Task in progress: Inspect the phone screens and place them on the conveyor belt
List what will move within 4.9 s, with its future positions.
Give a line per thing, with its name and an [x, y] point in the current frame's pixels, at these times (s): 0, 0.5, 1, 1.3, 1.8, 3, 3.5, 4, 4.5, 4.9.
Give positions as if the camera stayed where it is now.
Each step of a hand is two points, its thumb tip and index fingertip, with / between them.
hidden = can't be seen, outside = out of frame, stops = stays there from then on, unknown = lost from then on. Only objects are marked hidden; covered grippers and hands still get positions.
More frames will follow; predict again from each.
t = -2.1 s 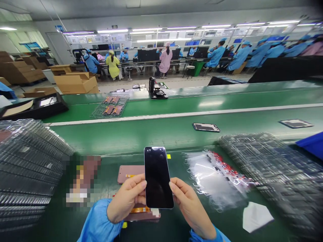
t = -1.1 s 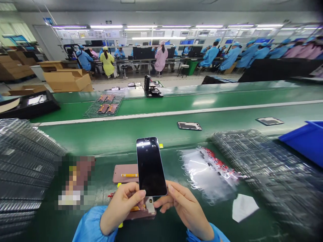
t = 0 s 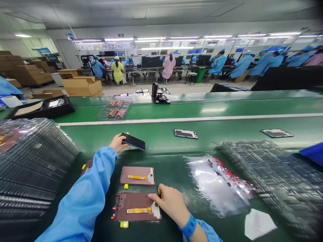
black phone with yellow tab: [133, 141] [121, 138] stops
copper-backed phone screen: [139, 206] [151, 188] [153, 196] [156, 198] [164, 203] hidden [160, 173] [187, 174] [187, 172] [182, 176]
blue-edged phone frame: [186, 134] [186, 134] [186, 134] [186, 134] [186, 134] [186, 134] [186, 134] [140, 131] [135, 132] [134, 142]
clear protective film: hidden hidden hidden hidden hidden [213, 174] [206, 173] hidden hidden hidden
left hand: [127, 134]/[128, 133] [126, 148]/[125, 147] [155, 179]/[156, 177] [158, 182]/[158, 176] [169, 202]/[169, 195] unknown
right hand: [153, 193]/[160, 196] [169, 180]/[169, 187] [167, 177]/[161, 171] [167, 187]/[159, 182] [164, 181]/[160, 182] [230, 163]/[225, 165] [203, 164]/[202, 165] [194, 161]/[174, 161] [192, 160]/[176, 159] [189, 169]/[177, 159]

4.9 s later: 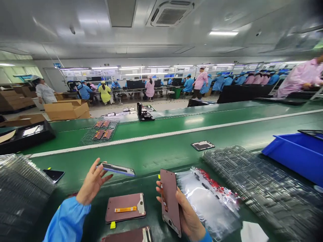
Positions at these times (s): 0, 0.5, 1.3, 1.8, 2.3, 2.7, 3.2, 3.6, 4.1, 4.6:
copper-backed phone screen: [170, 202] [154, 225] [153, 232] [148, 231] [147, 231] [147, 231] [147, 233] [146, 234] [145, 225] [139, 214]
blue-edged phone frame: [118, 170] [131, 232] [130, 230] [129, 223] [127, 223] [127, 222] [127, 222] [128, 221] [130, 214] [134, 210]
left hand: [105, 165]/[102, 158] [121, 239]/[128, 195] outside/[138, 198] outside/[139, 198] outside/[139, 199] outside/[140, 199] outside/[139, 203] outside/[139, 203] [136, 238]/[137, 196] [120, 185]/[135, 186]
right hand: [176, 191]/[165, 181] outside/[151, 212] outside/[150, 217] outside/[144, 221] outside/[143, 222] outside/[142, 223] outside/[141, 227] outside/[140, 227] outside/[141, 216] [156, 225]/[145, 227]

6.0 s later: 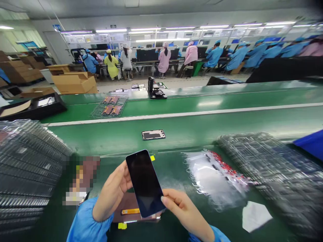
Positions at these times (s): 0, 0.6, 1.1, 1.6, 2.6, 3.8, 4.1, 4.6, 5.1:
copper-backed phone screen: [145, 184] [156, 211] [134, 194] [101, 140] [62, 145] stops
blue-edged phone frame: [145, 184] [156, 211] [134, 194] [101, 140] [62, 145] stops
copper-backed phone screen: [130, 174] [130, 174] [131, 176] [132, 177] [178, 181] [151, 202] stops
blue-edged phone frame: [153, 134] [153, 134] [153, 134] [153, 134] [129, 168] [143, 195] stops
left hand: [128, 166]/[139, 162] [143, 180]/[150, 188] [132, 165]/[135, 163] [100, 130]/[98, 128] [121, 163]/[119, 147] [149, 217]/[146, 172] [149, 218]/[146, 171] [150, 216]/[146, 172] [152, 216]/[147, 171]
right hand: [162, 197]/[154, 203] [164, 175]/[164, 188] [161, 172]/[154, 173] [136, 186]/[132, 176] [183, 171]/[171, 164] [153, 223]/[149, 187] [153, 223]/[149, 187] stops

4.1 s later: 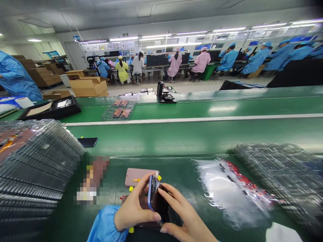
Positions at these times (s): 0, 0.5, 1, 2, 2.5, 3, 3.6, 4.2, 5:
copper-backed phone screen: [164, 204] [163, 203] [163, 203] [169, 200] [157, 188] [166, 172] stops
blue-edged phone frame: [152, 198] [153, 199] [152, 199] [157, 196] [157, 188] [166, 172] stops
left hand: [160, 222]/[156, 174] [161, 219]/[156, 174] [162, 220]/[157, 174] [155, 220]/[153, 176] [139, 166]/[146, 166] [160, 200]/[157, 208] [159, 197]/[154, 209] [159, 197]/[154, 211] [157, 197]/[154, 213]
right hand: [162, 228]/[159, 191] [161, 229]/[158, 191] [161, 229]/[158, 191] [157, 232]/[157, 190] [170, 202]/[157, 200] [178, 195]/[168, 185] [178, 196]/[168, 185] [180, 194]/[168, 187] [178, 199]/[168, 184]

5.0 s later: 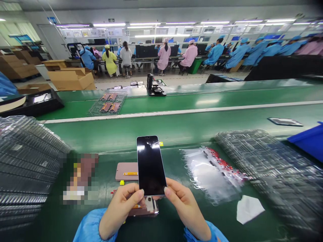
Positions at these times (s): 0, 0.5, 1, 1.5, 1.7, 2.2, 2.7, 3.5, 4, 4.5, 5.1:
copper-backed phone screen: [151, 166] [150, 167] [135, 185] [110, 141] [97, 139] stops
blue-edged phone frame: [151, 166] [150, 167] [135, 185] [110, 141] [97, 139] stops
copper-backed phone screen: [82, 176] [82, 176] [82, 176] [82, 176] [82, 176] [74, 182] [150, 196] [160, 197] [154, 193] [143, 181] [134, 168]
left hand: [145, 190]/[143, 205] [141, 187]/[145, 204] [129, 160]/[135, 157] [113, 129]/[113, 129] [99, 142]/[97, 140] [76, 172]/[69, 178] [151, 193]/[151, 178] [159, 195]/[162, 187] [149, 180]/[155, 185] [139, 163]/[138, 162] [124, 160]/[124, 152]
right hand: [164, 188]/[155, 176] [163, 186]/[154, 178] [156, 191]/[147, 188] [160, 173]/[156, 170] [159, 175]/[155, 172] [156, 181]/[149, 181] [159, 171]/[154, 171] [163, 172]/[159, 173] [156, 199]/[149, 196] outside/[196, 239] [233, 162]/[236, 166]

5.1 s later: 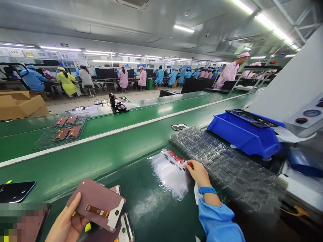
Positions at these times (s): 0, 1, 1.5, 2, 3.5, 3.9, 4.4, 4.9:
copper-backed phone screen: [97, 204] [175, 159] [174, 164] [173, 168] outside outside outside outside
blue-edged phone frame: [179, 126] [179, 126] [174, 124] [148, 139] outside outside outside outside
left hand: [87, 198]/[87, 188] [157, 134]/[154, 131] [168, 132]/[164, 127] [130, 133]/[120, 127] outside/[104, 203] outside/[108, 201] outside/[108, 202] outside/[108, 204]
right hand: [185, 160]/[188, 162] [177, 161]/[155, 165] unknown

